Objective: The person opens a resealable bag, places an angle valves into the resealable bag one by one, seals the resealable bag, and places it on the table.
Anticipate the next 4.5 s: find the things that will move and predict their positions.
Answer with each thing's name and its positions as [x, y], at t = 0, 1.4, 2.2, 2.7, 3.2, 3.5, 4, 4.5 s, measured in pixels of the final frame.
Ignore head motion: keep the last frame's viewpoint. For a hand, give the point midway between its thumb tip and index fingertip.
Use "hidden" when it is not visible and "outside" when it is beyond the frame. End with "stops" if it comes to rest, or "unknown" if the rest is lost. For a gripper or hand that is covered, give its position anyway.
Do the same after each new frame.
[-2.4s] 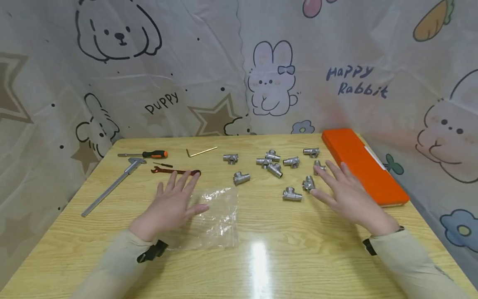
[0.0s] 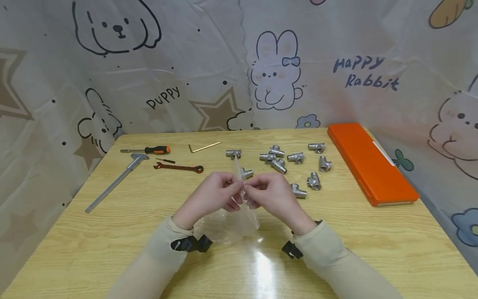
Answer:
clear resealable plastic bag: [228, 218] [243, 196] [238, 185] [236, 185] [236, 188] [237, 182] [246, 184] [233, 162]
left hand: [243, 187] [223, 193] [212, 180] [209, 184] [209, 191] [212, 182] [219, 189] [203, 179]
right hand: [242, 188] [249, 190] [256, 189] [253, 190] [256, 188] [256, 186] [252, 185] [251, 191]

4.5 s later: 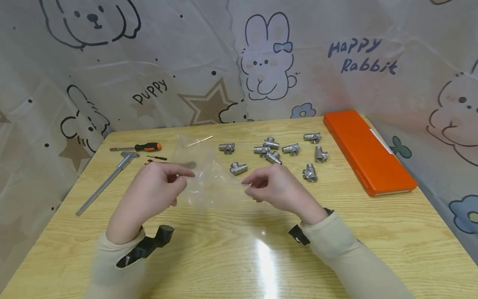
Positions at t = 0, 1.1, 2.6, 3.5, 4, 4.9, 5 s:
clear resealable plastic bag: [205, 173] [222, 193] [223, 214] [225, 217] [224, 209] [225, 218] [225, 218]
left hand: [192, 179] [213, 190] [238, 205] [244, 213] [226, 200] [235, 209] [234, 209]
right hand: [243, 189] [245, 188] [247, 197] [250, 199] [258, 201] [254, 199] [252, 199]

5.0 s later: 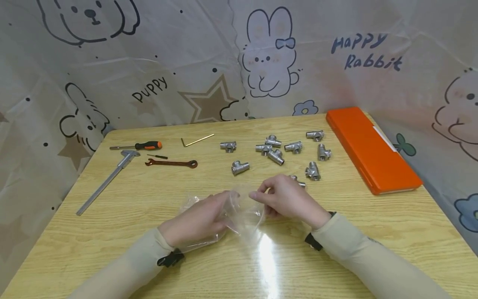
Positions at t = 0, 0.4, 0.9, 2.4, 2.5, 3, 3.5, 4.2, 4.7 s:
clear resealable plastic bag: [228, 218] [226, 216] [222, 217] [217, 211] [218, 211] [213, 213] [208, 218] [213, 219] [214, 218]
chrome angle valve: [240, 168] [240, 168] [240, 168] [259, 168] [259, 181] [236, 202] [221, 205] [226, 212] [226, 213]
left hand: [236, 208] [234, 202] [225, 203] [222, 200] [222, 200] [226, 203] [232, 208] [231, 211] [229, 211]
right hand: [255, 198] [255, 195] [272, 175] [257, 168] [258, 179] [237, 201] [221, 210] [254, 191] [289, 184]

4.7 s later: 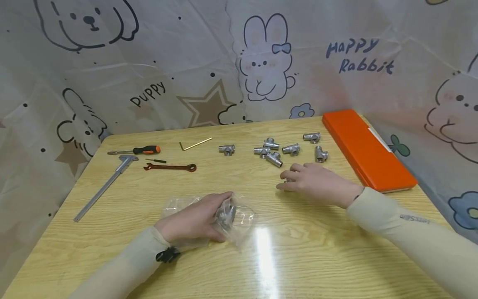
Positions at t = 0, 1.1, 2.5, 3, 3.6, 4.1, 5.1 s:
chrome angle valve: [310, 172] [310, 172] [310, 172] [311, 173] [288, 188] [232, 216] hidden
right hand: [287, 186] [255, 204] [294, 172] [309, 170] [287, 188] [232, 216] [277, 169]

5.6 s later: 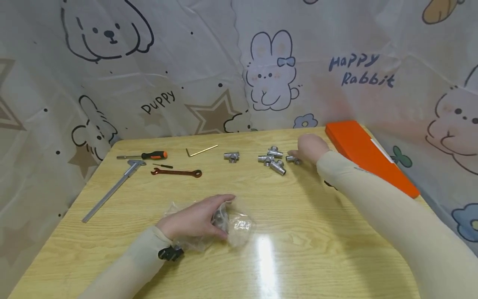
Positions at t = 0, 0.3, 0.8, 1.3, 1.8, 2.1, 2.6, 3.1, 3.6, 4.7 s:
chrome angle valve: [292, 159] [290, 158] [288, 162] [286, 167] [242, 213] [233, 216] [230, 218] hidden hidden hidden
right hand: [294, 156] [287, 157] [297, 159] [283, 174] [243, 211] [235, 214] [229, 222] [227, 220] [256, 170] [234, 165]

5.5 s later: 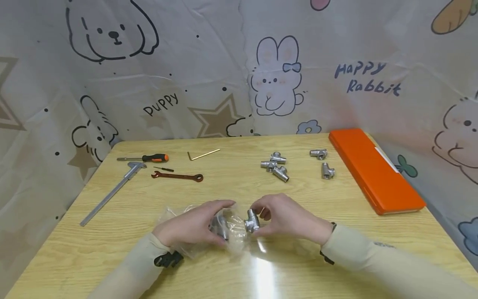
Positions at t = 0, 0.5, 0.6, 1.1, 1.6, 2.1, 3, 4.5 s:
chrome angle valve: [252, 221] [230, 224] hidden hidden hidden hidden hidden hidden
chrome angle valve: [278, 158] [278, 158] [278, 158] [278, 158] [278, 158] [278, 158] [284, 145] [220, 220]
right hand: [251, 222] [228, 231] [228, 232] [243, 225] [291, 167] [275, 157] [280, 148] [218, 226]

